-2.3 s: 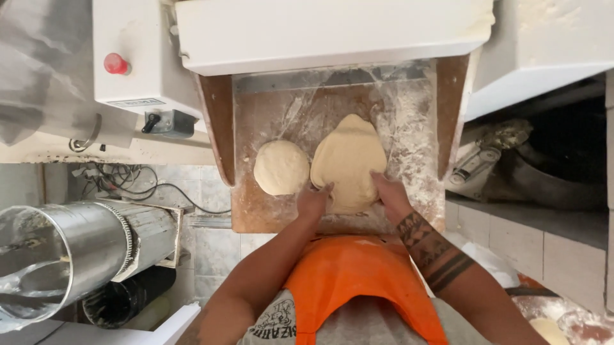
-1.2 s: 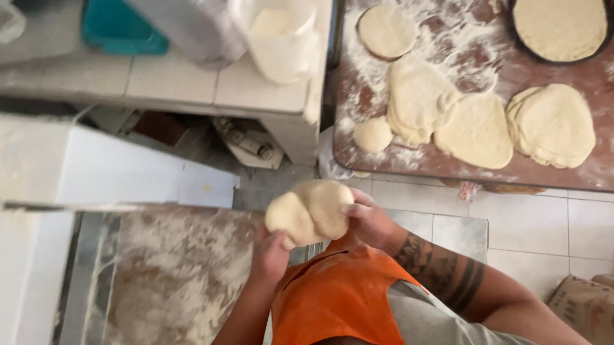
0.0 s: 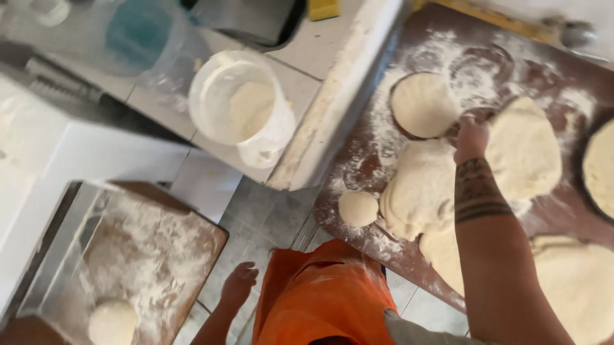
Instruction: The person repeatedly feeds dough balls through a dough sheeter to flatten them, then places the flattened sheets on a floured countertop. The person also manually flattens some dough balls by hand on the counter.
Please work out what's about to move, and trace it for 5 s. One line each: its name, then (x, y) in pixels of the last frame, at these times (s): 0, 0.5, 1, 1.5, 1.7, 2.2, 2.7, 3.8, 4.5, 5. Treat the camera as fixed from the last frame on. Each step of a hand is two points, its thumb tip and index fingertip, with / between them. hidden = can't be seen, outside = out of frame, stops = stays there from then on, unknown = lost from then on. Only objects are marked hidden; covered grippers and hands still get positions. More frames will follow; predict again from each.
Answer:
round piece of dough: (424, 103) (325, 161) (225, 218) (124, 276) outside outside hidden (105, 250) (120, 270) (120, 270)
round piece of dough: (113, 323) (113, 323) (113, 323) (113, 323) (113, 323) (113, 323) (113, 323) (113, 323) (108, 320) (36, 317)
left hand: (254, 271)/(256, 268) (248, 297)/(245, 291) (179, 265)/(204, 249) (76, 304)/(88, 290) outside outside (53, 255)/(70, 251) (133, 283)/(147, 279) (108, 327)/(102, 327) (15, 323)/(32, 306)

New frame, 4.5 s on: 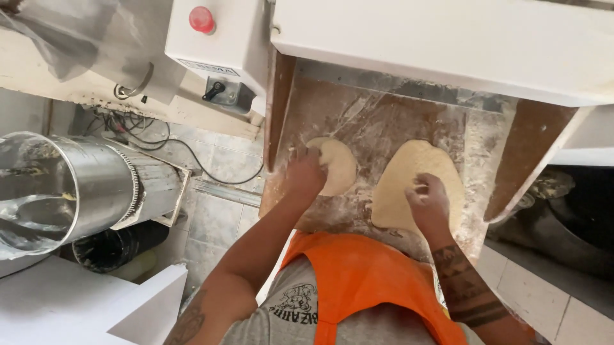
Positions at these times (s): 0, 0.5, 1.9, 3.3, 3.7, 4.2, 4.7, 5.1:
round piece of dough: (331, 166) (381, 152) (372, 105) outside outside (446, 87) (424, 139) (419, 190)
round piece of dough: hidden (314, 143) (328, 144) (325, 159) stops
left hand: (325, 169)/(317, 156) (377, 139)/(375, 124) (323, 136)/(316, 110) outside (379, 100)/(371, 89) (407, 86)/(390, 81) (393, 167)/(383, 158) (362, 209)/(359, 203)
right hand: (407, 190)/(420, 176) (392, 160)/(388, 144) (332, 109)/(348, 89) (611, 9)/outside (460, 108)/(455, 104) (440, 98)/(440, 102) (450, 173)/(450, 175) (448, 239)/(450, 240)

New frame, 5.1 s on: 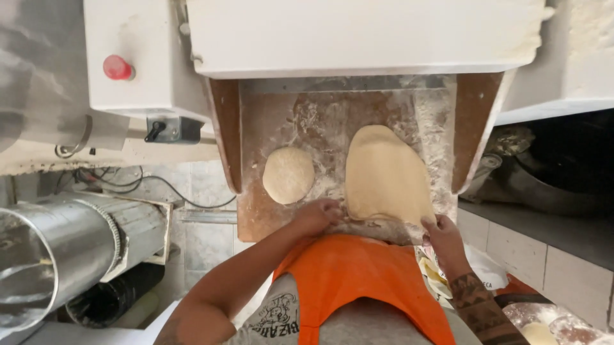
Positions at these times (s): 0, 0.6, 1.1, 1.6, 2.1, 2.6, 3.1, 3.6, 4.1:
round piece of dough: (288, 174) (293, 174) (299, 155) (298, 155) (305, 153) (318, 124) outside (367, 33) (366, 102)
left hand: (337, 208)/(334, 202) (295, 177)/(284, 168) (297, 147)/(276, 128) (346, 156)/(339, 129) (290, 138)/(272, 126) (301, 130)/(300, 108) (334, 111)/(345, 91) (335, 83)/(336, 87) (345, 96)/(333, 90)
right hand: (425, 218)/(428, 218) (392, 178)/(398, 169) (349, 142)/(347, 137) (382, 158)/(367, 152) (342, 160)/(350, 150) (348, 126)/(346, 112) (435, 98)/(429, 98) (400, 62)/(391, 63) (391, 98)/(392, 102)

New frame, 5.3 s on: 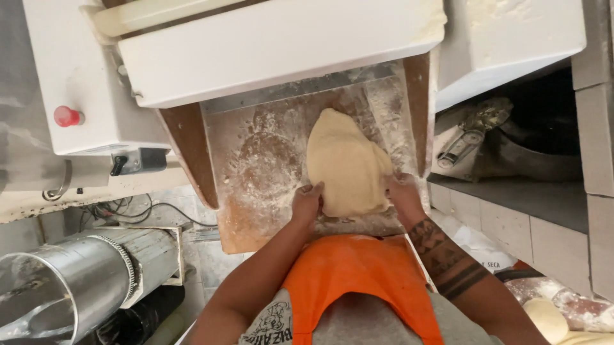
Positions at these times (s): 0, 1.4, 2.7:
round piece of dough: (347, 165) outside outside
left hand: (326, 182)/(319, 188) outside (560, 340)/(535, 304)
right hand: (385, 174)/(385, 181) outside outside

